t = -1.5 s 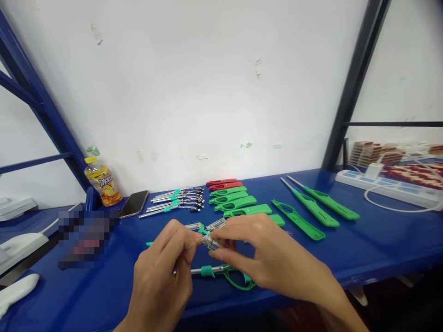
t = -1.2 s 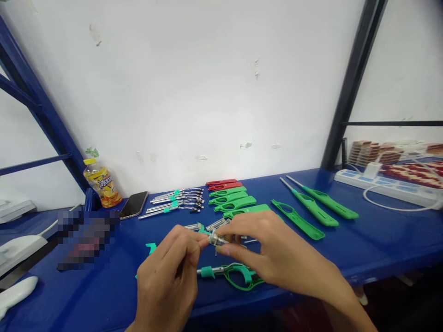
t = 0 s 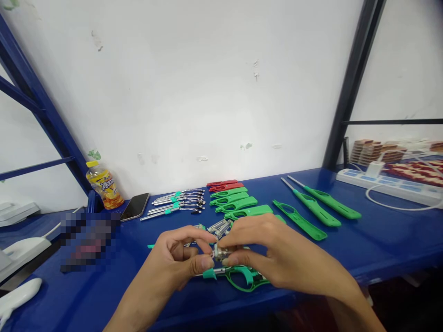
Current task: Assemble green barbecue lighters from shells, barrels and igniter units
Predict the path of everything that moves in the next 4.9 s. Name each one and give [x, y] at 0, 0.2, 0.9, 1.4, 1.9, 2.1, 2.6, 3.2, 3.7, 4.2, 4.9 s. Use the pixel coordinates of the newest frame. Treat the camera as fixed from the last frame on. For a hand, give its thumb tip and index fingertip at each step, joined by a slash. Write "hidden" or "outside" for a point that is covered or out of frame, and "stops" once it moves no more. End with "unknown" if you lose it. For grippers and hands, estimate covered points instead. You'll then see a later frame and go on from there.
clear plastic fuel tank unit: [223, 252] [224, 252] [224, 251] [225, 251] [224, 251] [225, 250] [225, 251] [224, 252] [227, 241] stops
left hand: [221, 254]/[215, 245] [224, 254]/[215, 249] [229, 255]/[219, 249] [229, 255]/[220, 248] [227, 251]/[221, 245] [227, 251]/[220, 244] [227, 252]/[220, 246] [220, 240]/[219, 246] [219, 238]/[216, 246] [222, 238]/[216, 249] [223, 239]/[219, 244]
right hand: [224, 260]/[214, 260] [225, 259]/[215, 259] [226, 258]/[218, 261] [226, 260]/[220, 262] [225, 261]/[221, 262] [226, 262]/[222, 263] [225, 259]/[221, 262] [223, 261]/[217, 257] [225, 250]/[220, 247] stops

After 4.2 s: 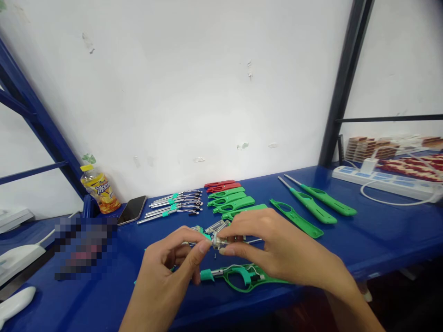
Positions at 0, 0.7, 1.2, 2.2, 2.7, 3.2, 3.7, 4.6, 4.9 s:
clear plastic fuel tank unit: [222, 242] [223, 243] [223, 242] [223, 242] [223, 242] [223, 244] [223, 242] [259, 244] [255, 248]
left hand: [217, 240]/[212, 251] [218, 241]/[215, 246] [218, 242]/[213, 246] [213, 240]/[213, 244] [213, 241]/[213, 246] [208, 246]/[213, 251] [205, 245]/[214, 247] [226, 270]/[238, 265] [226, 267]/[236, 271]
right hand: [219, 251]/[216, 249] [220, 253]/[215, 248] [221, 252]/[216, 247] [220, 250]/[216, 246] [221, 250]/[217, 245] [222, 249]/[215, 245] [223, 246]/[218, 243] [254, 254]/[254, 246] [260, 265]/[263, 264]

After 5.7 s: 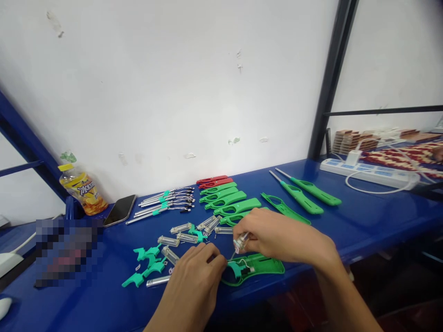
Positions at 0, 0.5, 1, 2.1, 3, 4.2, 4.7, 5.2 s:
clear plastic fuel tank unit: [242, 242] [237, 238] [237, 238] [239, 240] [247, 236] [248, 241] [248, 246] [249, 248]
left hand: [214, 262]/[222, 272] [217, 262]/[224, 271] [215, 263]/[224, 272] [225, 254]/[229, 253] [229, 250]/[236, 253] [228, 251]/[238, 253] [231, 253]/[239, 258] [231, 255]/[241, 257]
right hand: [247, 245]/[255, 252] [240, 240]/[244, 249] [241, 240]/[246, 249] [244, 241]/[249, 251] [244, 245]/[246, 245] [244, 250]/[250, 249] [247, 260]/[252, 252] [247, 265]/[252, 254]

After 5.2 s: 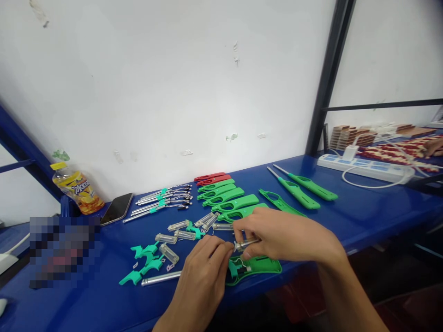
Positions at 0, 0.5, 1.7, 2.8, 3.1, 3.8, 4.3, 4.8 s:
clear plastic fuel tank unit: [246, 244] [248, 243] [253, 254] [255, 260] [255, 258] [256, 259] [260, 257] [260, 257]
left hand: [229, 252]/[238, 253] [228, 248]/[234, 249] [228, 278]/[233, 260] [230, 276]/[239, 262] [226, 276]/[247, 258] [226, 273]/[246, 266] [227, 277]/[244, 266] [206, 252]/[227, 237]
right hand: [244, 260]/[248, 249] [247, 259]/[251, 248] [259, 265]/[251, 261] [257, 255]/[237, 255] [254, 258]/[239, 257] [254, 258]/[240, 254] [292, 217]/[286, 207] [312, 210]/[306, 204]

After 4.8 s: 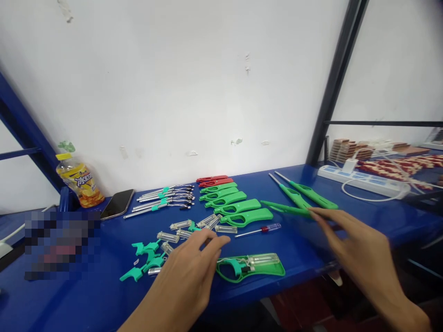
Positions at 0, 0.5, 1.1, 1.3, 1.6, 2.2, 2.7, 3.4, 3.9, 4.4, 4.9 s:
green lighter body with metal barrel: [227, 267] [227, 267] [227, 267] [227, 267] [227, 267] [227, 267] [226, 268] [237, 257] [241, 256] [239, 255] [236, 251]
green half-shell cover: [291, 209] [252, 250] [245, 262] [246, 262] [247, 264] [247, 266] [247, 265] [261, 261] [267, 261] [265, 259] [258, 250]
left hand: [211, 252]/[232, 238] [200, 251]/[225, 240] [207, 260]/[219, 263] [207, 262]/[220, 266] [205, 263]/[224, 266] [209, 260]/[222, 260] [202, 263]/[220, 268] [211, 251]/[229, 244] [215, 246]/[225, 243] [208, 248]/[224, 241] [217, 252]/[227, 242]
right hand: [316, 217]/[309, 211] [278, 235]/[271, 234] [262, 263]/[254, 251] [262, 263]/[255, 252] [264, 267]/[256, 254] [262, 268]/[257, 257] [260, 267]/[258, 259] [257, 255]/[262, 269] [267, 256]/[265, 266] [264, 257]/[262, 263] [263, 253]/[258, 248]

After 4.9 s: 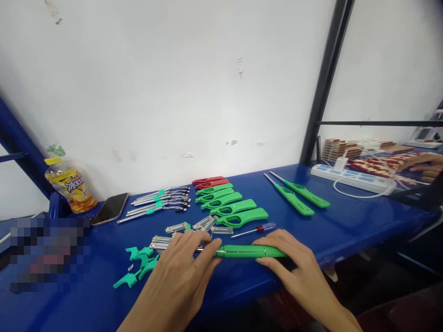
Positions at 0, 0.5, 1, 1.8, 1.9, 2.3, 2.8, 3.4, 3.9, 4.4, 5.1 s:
green lighter body with metal barrel: [231, 252] [231, 252] [232, 254] [237, 262] [238, 261] [244, 268] [248, 271] [212, 245] [187, 241] [195, 243] [187, 239]
green half-shell cover: [252, 250] [253, 250] [251, 252] [257, 262] [258, 262] [263, 269] [266, 271] [231, 242] [215, 233] [221, 230] [218, 221]
left hand: [212, 254]/[222, 243] [212, 256]/[224, 249] [212, 256]/[227, 252] [228, 263]/[233, 242] [221, 258]/[228, 247] [222, 263]/[235, 258] [219, 271]/[240, 259] [185, 242]/[202, 232] [166, 250]/[194, 223] [191, 252]/[196, 228] [184, 246]/[188, 218]
right hand: [258, 253]/[253, 248] [259, 254]/[254, 248] [255, 258]/[250, 248] [253, 265]/[247, 257] [253, 265]/[248, 259] [260, 265]/[249, 265] [259, 266]/[248, 266] [223, 243]/[223, 247] [214, 246]/[232, 248] [212, 245]/[207, 222] [216, 231]/[210, 213]

